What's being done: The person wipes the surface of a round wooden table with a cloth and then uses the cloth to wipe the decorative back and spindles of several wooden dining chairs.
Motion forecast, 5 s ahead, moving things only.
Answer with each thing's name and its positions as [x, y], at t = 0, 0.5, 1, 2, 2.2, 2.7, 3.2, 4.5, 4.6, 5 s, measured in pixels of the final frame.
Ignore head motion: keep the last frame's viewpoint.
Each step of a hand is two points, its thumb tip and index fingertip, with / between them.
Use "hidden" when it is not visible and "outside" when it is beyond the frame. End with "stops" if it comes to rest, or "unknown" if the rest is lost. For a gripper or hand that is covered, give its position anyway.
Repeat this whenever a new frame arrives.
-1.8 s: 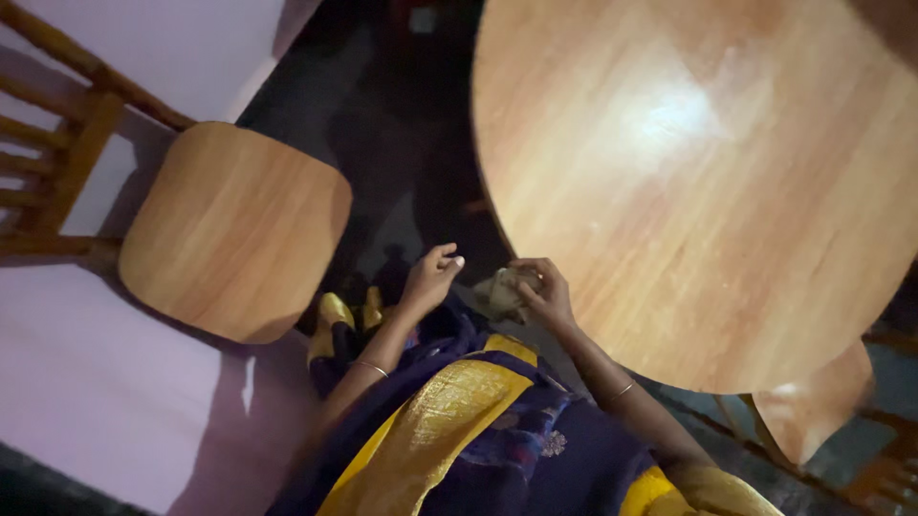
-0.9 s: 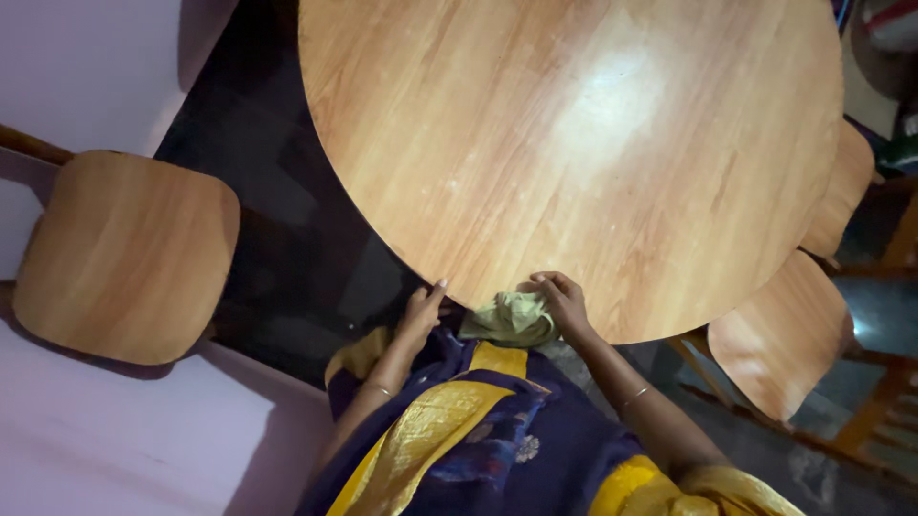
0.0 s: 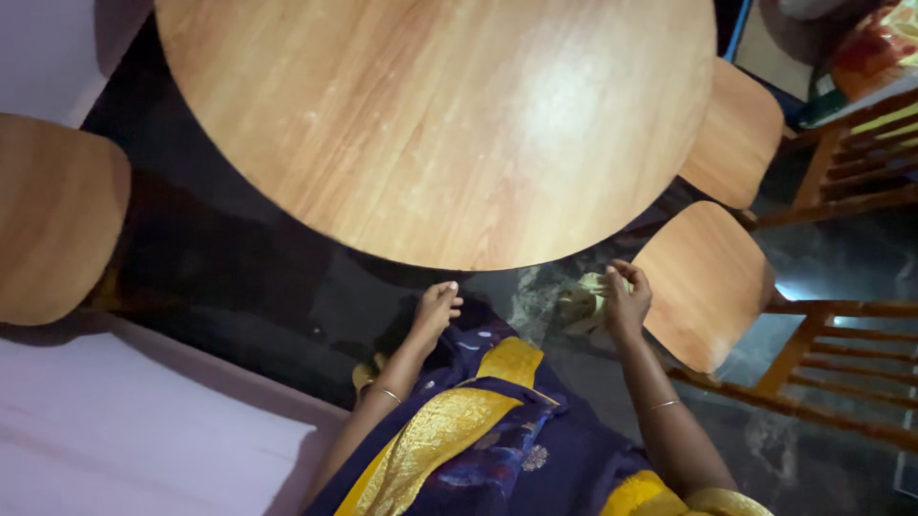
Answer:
light green cloth: [585, 302] [618, 246] [624, 234] [557, 322] [565, 331] [484, 250] stops
round wooden table: [438, 72] [438, 72] [463, 49] [446, 100] [447, 105] [464, 109] [461, 116] [453, 188] [454, 188] [469, 185]
left hand: [454, 285]/[454, 287] [499, 260]/[505, 271] [520, 256]/[517, 257] [418, 304]/[424, 307] [413, 305]/[420, 313] [543, 286]/[505, 245] [561, 308]/[564, 249] [456, 395]/[482, 347] [453, 387]/[484, 343] [559, 361]/[550, 308]
right hand: [612, 270]/[614, 266] [640, 188]/[630, 208] [633, 178]/[610, 184] [561, 276]/[538, 313] [555, 305]/[550, 311] [565, 184]/[577, 141] [592, 269]/[571, 239] [572, 359]/[545, 339] [600, 328]/[567, 317] [657, 256]/[632, 246]

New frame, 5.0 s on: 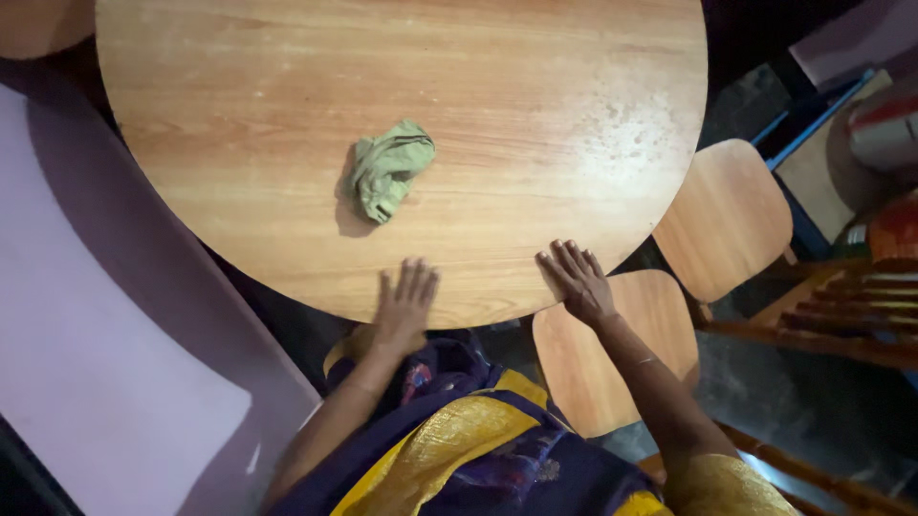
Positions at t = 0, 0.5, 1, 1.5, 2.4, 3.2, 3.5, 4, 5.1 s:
round wooden table: [402, 100] [414, 102] [413, 97] [367, 105] [364, 139] [357, 128] [352, 108] [362, 91] [374, 100]
left hand: [418, 326]/[433, 269] [513, 298]/[528, 267] [512, 302]/[524, 272] [389, 336]/[429, 313] [425, 359]/[372, 317] [448, 340]/[388, 316] [426, 321]/[378, 311] [431, 245]/[398, 221] [421, 216]/[386, 193]
right hand: [565, 279]/[543, 253] [578, 262]/[562, 243] [582, 269]/[557, 245] [497, 332]/[470, 296] [425, 365]/[394, 325] [537, 284]/[538, 246] [594, 174]/[633, 155] [549, 174]/[557, 141] [453, 184]/[445, 143]

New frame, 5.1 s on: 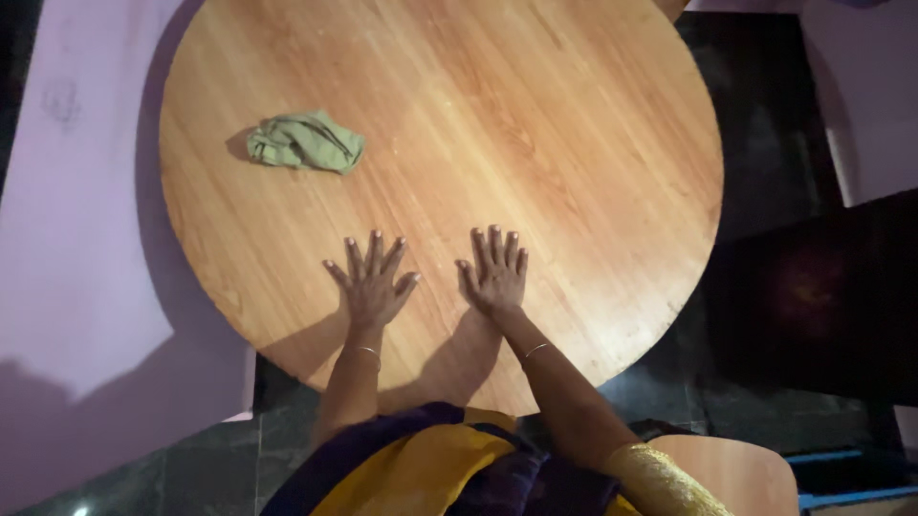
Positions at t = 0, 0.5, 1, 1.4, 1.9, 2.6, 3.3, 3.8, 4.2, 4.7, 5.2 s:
round wooden table: [440, 165] [431, 163] [426, 162] [432, 176] [443, 179] [443, 177] [434, 174] [454, 190] [453, 188] [469, 190] [481, 194]
left hand: [417, 274]/[401, 238] [417, 279]/[401, 242] [417, 276]/[401, 238] [419, 275]/[401, 238] [420, 290]/[406, 262] [487, 422]/[493, 364] [504, 392]/[501, 360] [506, 385]/[503, 355] [506, 385]/[503, 356] [511, 375]/[507, 349] [530, 355]/[523, 333]
right hand: [461, 266]/[476, 231] [460, 265]/[479, 232] [460, 263]/[477, 229] [460, 265]/[476, 230] [462, 265]/[480, 230] [502, 418]/[500, 354] [506, 385]/[509, 352] [506, 375]/[510, 348] [505, 373]/[507, 345] [503, 367]/[504, 342] [497, 368]/[498, 337]

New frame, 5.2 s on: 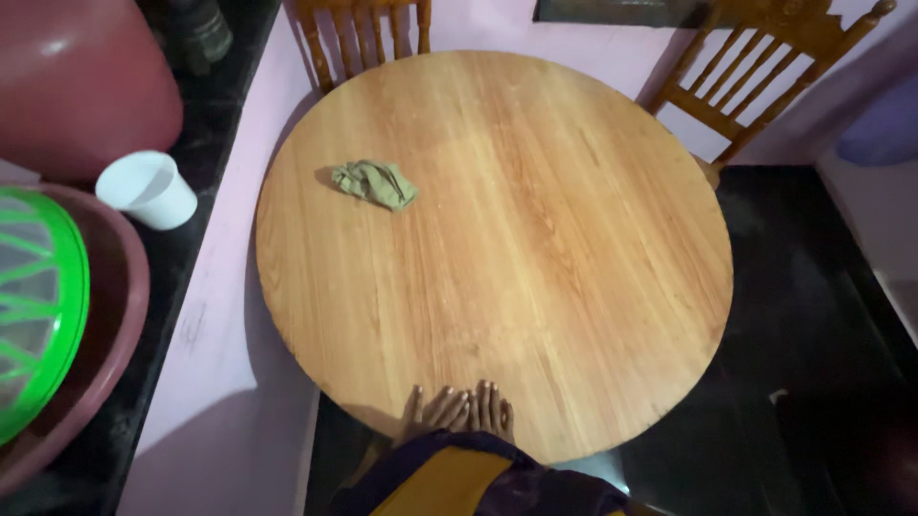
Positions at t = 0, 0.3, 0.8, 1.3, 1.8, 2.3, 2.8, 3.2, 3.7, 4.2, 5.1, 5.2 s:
round wooden table: [495, 251] [483, 238] [470, 224] [482, 215] [505, 201] [507, 217] [518, 223] [508, 218] [504, 216] [509, 232] stops
left hand: [504, 411]/[503, 387] [464, 446]/[469, 402] [505, 416]/[496, 377] [529, 345]/[516, 317] [520, 339]/[510, 313] [517, 337]/[509, 310] [507, 352]/[500, 325] [504, 360]/[496, 330] [510, 362]/[502, 327] [504, 352]/[496, 323] [506, 356]/[494, 328] [505, 362]/[493, 331]
right hand: [469, 412]/[476, 381] [474, 420]/[480, 385] [510, 453]/[508, 408] [572, 348]/[571, 325] [572, 331]/[572, 300] [572, 328]/[572, 296] [576, 333]/[579, 304] [576, 329]/[579, 301] [575, 331]/[579, 303] [574, 346]/[582, 313] stops

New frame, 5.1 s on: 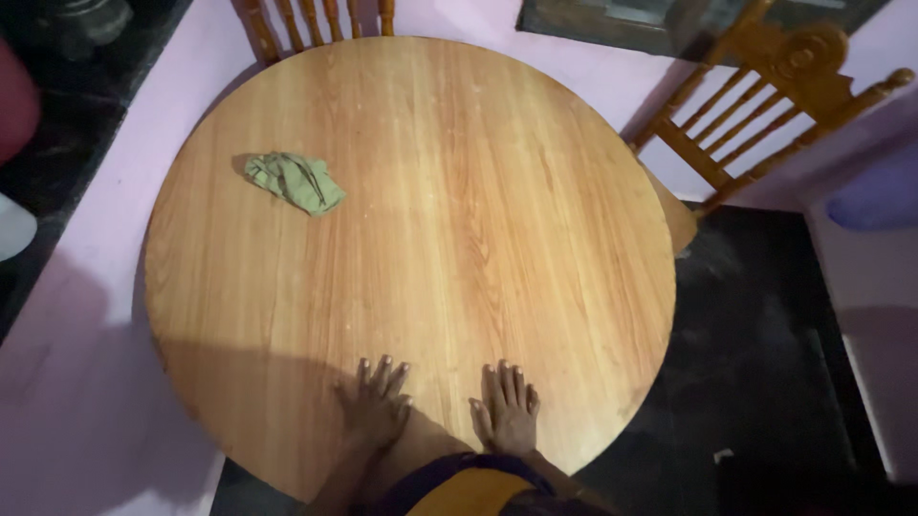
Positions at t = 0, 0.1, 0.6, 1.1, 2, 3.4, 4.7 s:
round wooden table: [410, 269] [413, 274] [412, 265] [415, 265] [422, 260] [403, 252] [403, 252]
left hand: [407, 401]/[401, 367] [406, 407]/[400, 370] [408, 398]/[404, 364] [408, 395]/[405, 362] [429, 512]/[402, 423] outside [275, 420]/[240, 356]
right hand: [475, 403]/[491, 369] [475, 402]/[491, 367] [479, 403]/[493, 367] [477, 399]/[493, 364] [475, 401]/[491, 365] outside [296, 216]/[289, 199]

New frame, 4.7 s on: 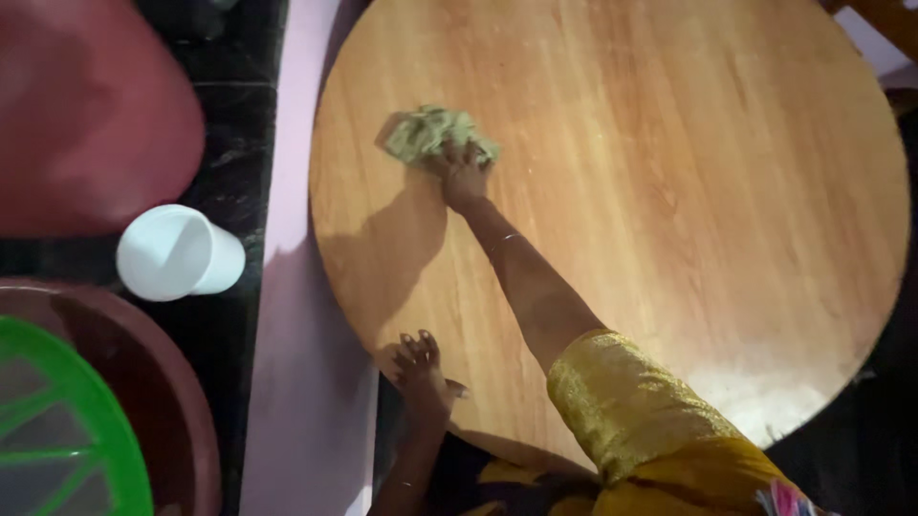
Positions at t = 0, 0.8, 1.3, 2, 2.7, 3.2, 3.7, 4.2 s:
light green cloth: [435, 136] [593, 428] [537, 423] outside outside outside outside outside
left hand: [468, 393]/[424, 334] [439, 377]/[423, 318] [437, 387]/[419, 336] outside [725, 473]/[736, 472] [902, 423]/[896, 446] outside outside
right hand: [442, 179]/[432, 160] [649, 436]/[639, 440] [511, 446]/[517, 429] outside outside outside outside outside

